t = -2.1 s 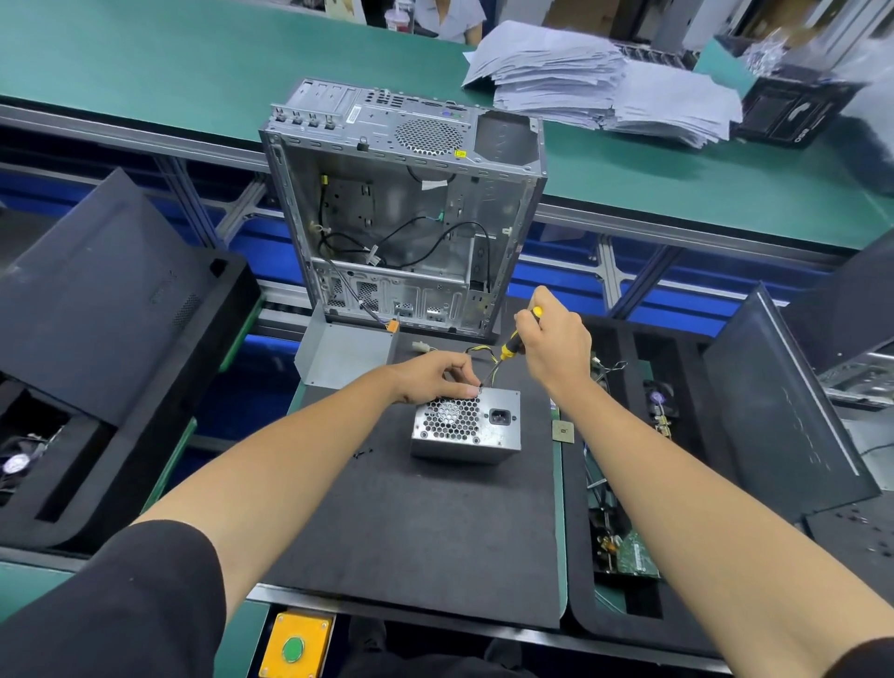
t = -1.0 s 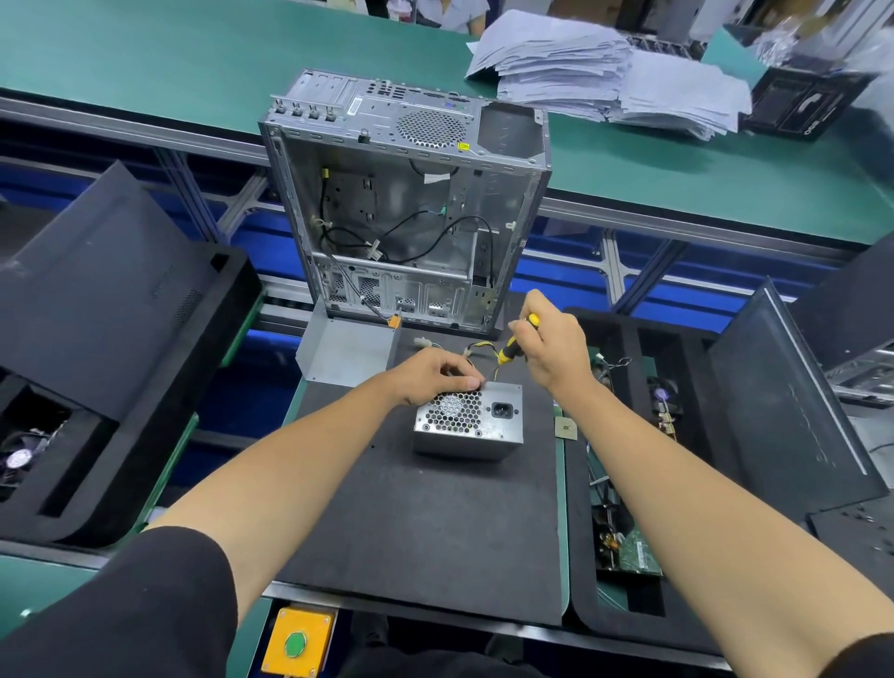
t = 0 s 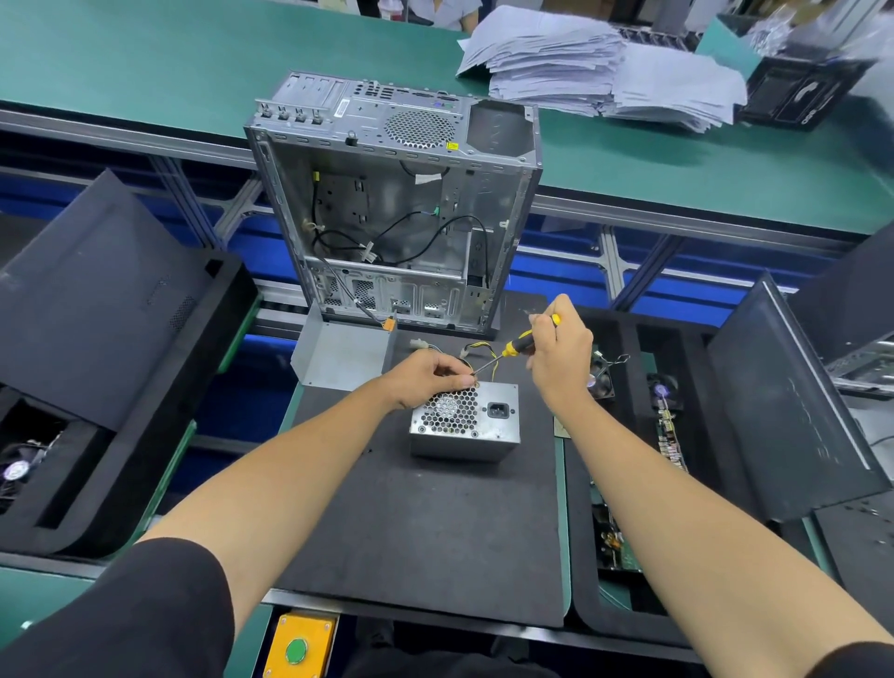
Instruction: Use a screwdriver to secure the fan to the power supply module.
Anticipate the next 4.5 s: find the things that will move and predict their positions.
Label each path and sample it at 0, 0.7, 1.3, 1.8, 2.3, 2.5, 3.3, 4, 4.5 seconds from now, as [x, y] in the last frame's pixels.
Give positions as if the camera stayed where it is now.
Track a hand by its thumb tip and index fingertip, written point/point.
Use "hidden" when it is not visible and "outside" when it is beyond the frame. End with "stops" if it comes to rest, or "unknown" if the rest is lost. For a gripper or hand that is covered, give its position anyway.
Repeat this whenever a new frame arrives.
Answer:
yellow and black screwdriver: [518, 344] [515, 342] [530, 337] [525, 342] [515, 346] [513, 345] [508, 345] [497, 351] [486, 354]
right hand: [539, 318]/[543, 331] [531, 312]/[539, 325] [548, 306]/[556, 319] [538, 310]/[548, 324] [528, 314]/[539, 327] [525, 316]/[535, 328] [520, 314]/[530, 324] [500, 321]/[514, 322] [481, 334]/[492, 329]

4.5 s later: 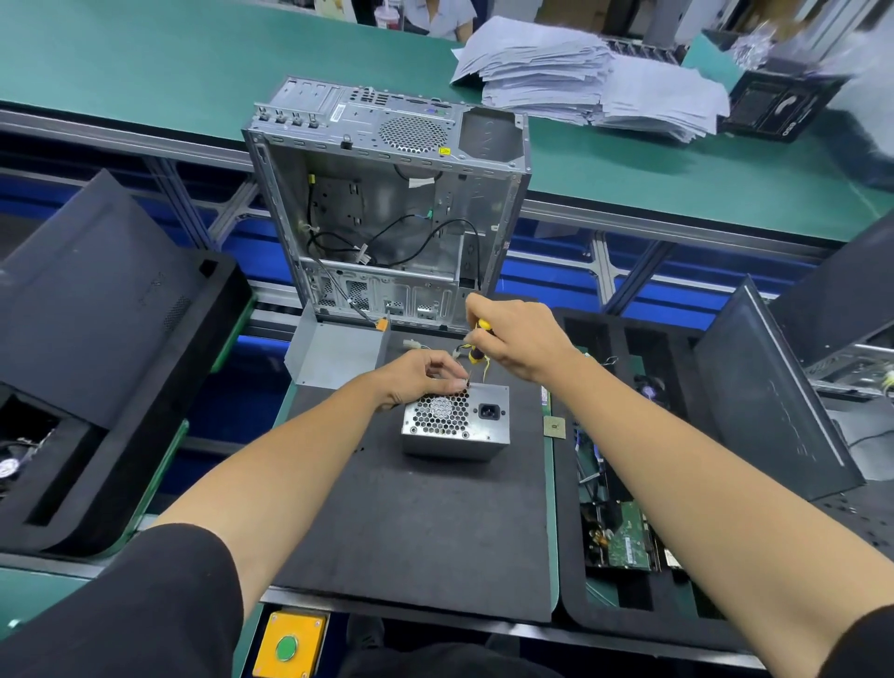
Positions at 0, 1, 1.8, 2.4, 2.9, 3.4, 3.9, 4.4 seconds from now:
right hand: [471, 333]/[482, 327] [474, 334]/[466, 334] [481, 323]/[477, 325] [479, 325]/[477, 315] [476, 326]/[463, 317] [457, 329]/[481, 314] [467, 326]/[486, 326] [468, 335]/[472, 325]

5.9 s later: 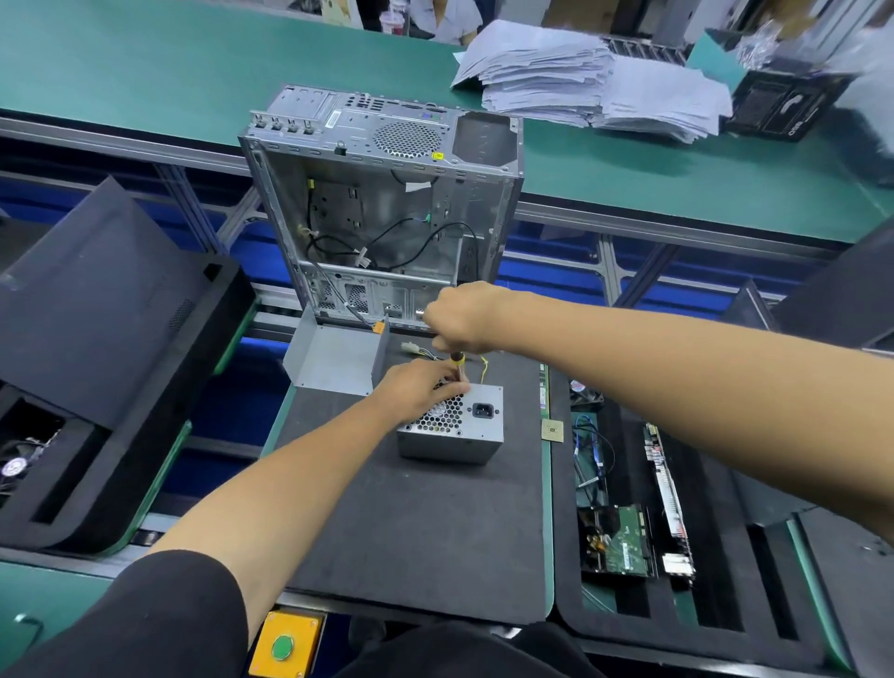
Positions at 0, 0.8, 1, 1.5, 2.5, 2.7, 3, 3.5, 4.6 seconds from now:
right hand: [441, 336]/[457, 329] [452, 343]/[450, 329] [454, 344]/[458, 322] [460, 338]/[445, 334] stops

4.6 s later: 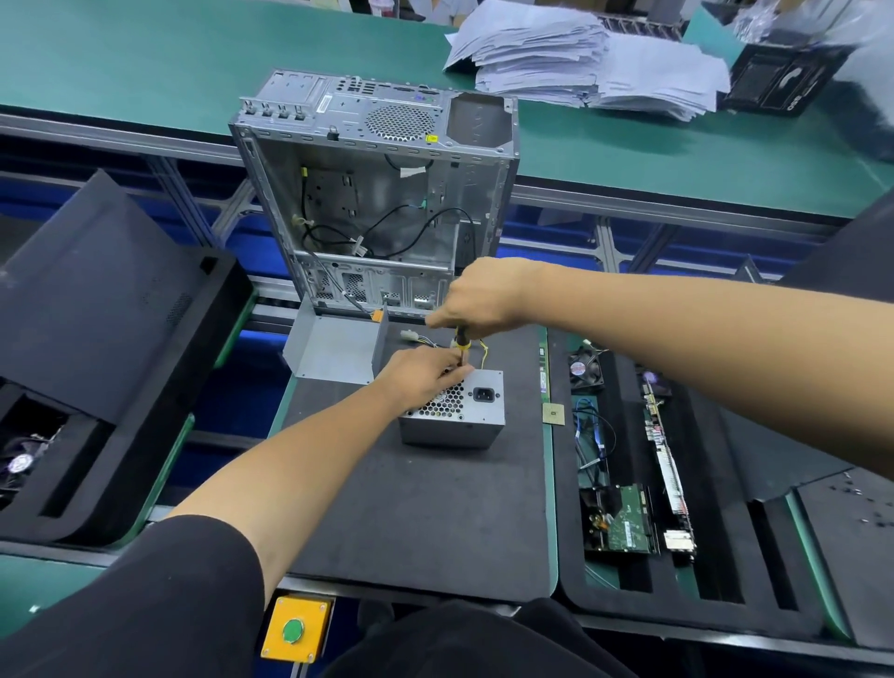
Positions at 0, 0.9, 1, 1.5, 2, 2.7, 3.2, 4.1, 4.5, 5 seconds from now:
yellow and black screwdriver: [462, 337] [460, 336] [465, 338] [463, 336] [474, 332] [468, 323] [441, 341] [428, 328] [420, 336] [431, 338]
small black screw: hidden hidden hidden hidden hidden hidden [333, 431] [371, 394] [391, 374] [402, 382]
left hand: [466, 362]/[446, 378] [466, 364]/[450, 375] [466, 358]/[450, 371] [455, 347]/[456, 369] [444, 354]/[459, 368] [462, 375]/[462, 374] [343, 419]/[341, 414] [373, 402]/[362, 389] [399, 393]/[389, 382] [395, 386]/[402, 377]
right hand: [461, 321]/[453, 312] [459, 316]/[455, 309] [460, 314]/[472, 308] [467, 321]/[465, 313] [475, 312]/[494, 306] [476, 305]/[489, 309] [453, 331]/[456, 333] [447, 308]/[444, 314] [432, 315]/[430, 318] [442, 315]/[437, 316]

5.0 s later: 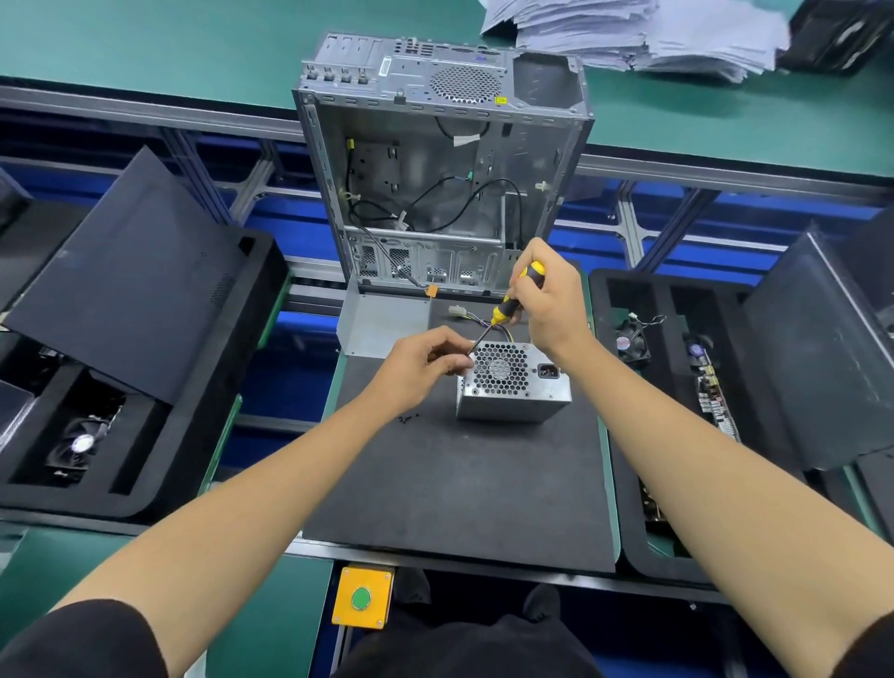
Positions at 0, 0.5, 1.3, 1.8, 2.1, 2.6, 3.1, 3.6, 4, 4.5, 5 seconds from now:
yellow and black screwdriver: [507, 308] [500, 320] [514, 320] [505, 328] [502, 329] [498, 336] [494, 338] [485, 340] [478, 342] [482, 346] [472, 349]
small black screw: [469, 354] [467, 361] [475, 377] [475, 382] stops
left hand: [462, 359]/[470, 349] [473, 367]/[469, 349] [468, 377]/[465, 370] [471, 372]/[464, 367] [472, 374]/[466, 366] [472, 373]/[466, 362] [474, 372]/[466, 361] [473, 374]/[465, 365] [472, 376]/[466, 364] [479, 393]/[474, 387] [478, 392]/[471, 391]
right hand: [517, 284]/[514, 285] [508, 296]/[508, 295] [522, 295]/[519, 294] [513, 306]/[509, 304] [509, 307]/[505, 304] [503, 313]/[500, 312] [496, 317]/[495, 316] [487, 326]/[482, 321] [470, 332]/[466, 328] [473, 341]/[478, 334] [488, 351]/[465, 338]

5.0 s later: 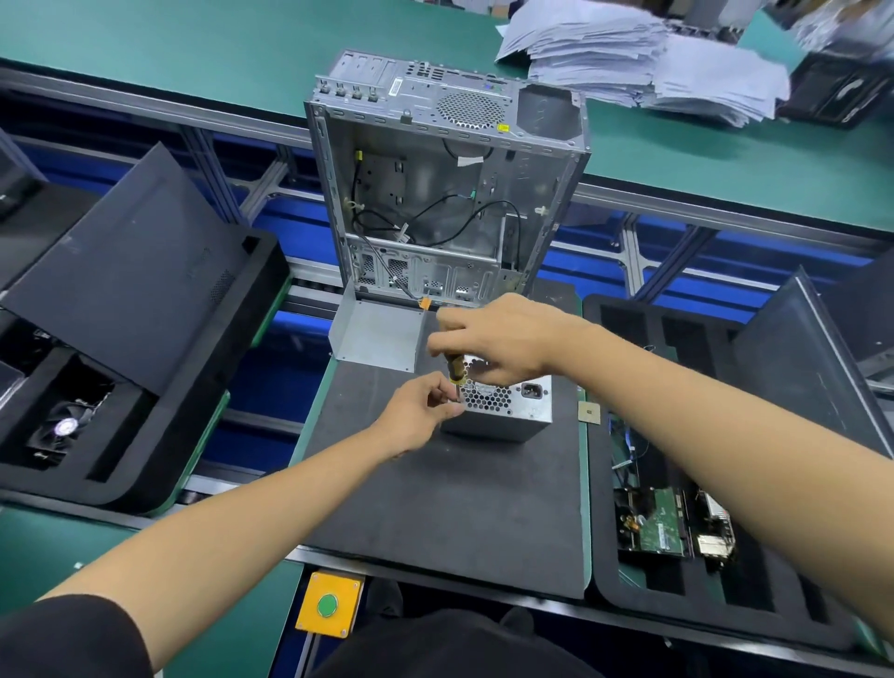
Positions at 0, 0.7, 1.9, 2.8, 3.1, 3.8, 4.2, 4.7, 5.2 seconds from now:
right hand: [470, 367]/[449, 353] [451, 370]/[435, 364] [454, 363]/[458, 356] [447, 362]/[433, 360] [467, 356]/[469, 347] [455, 364]/[435, 347] [460, 371]/[458, 359] [462, 359]/[471, 346] [438, 361]/[448, 349]

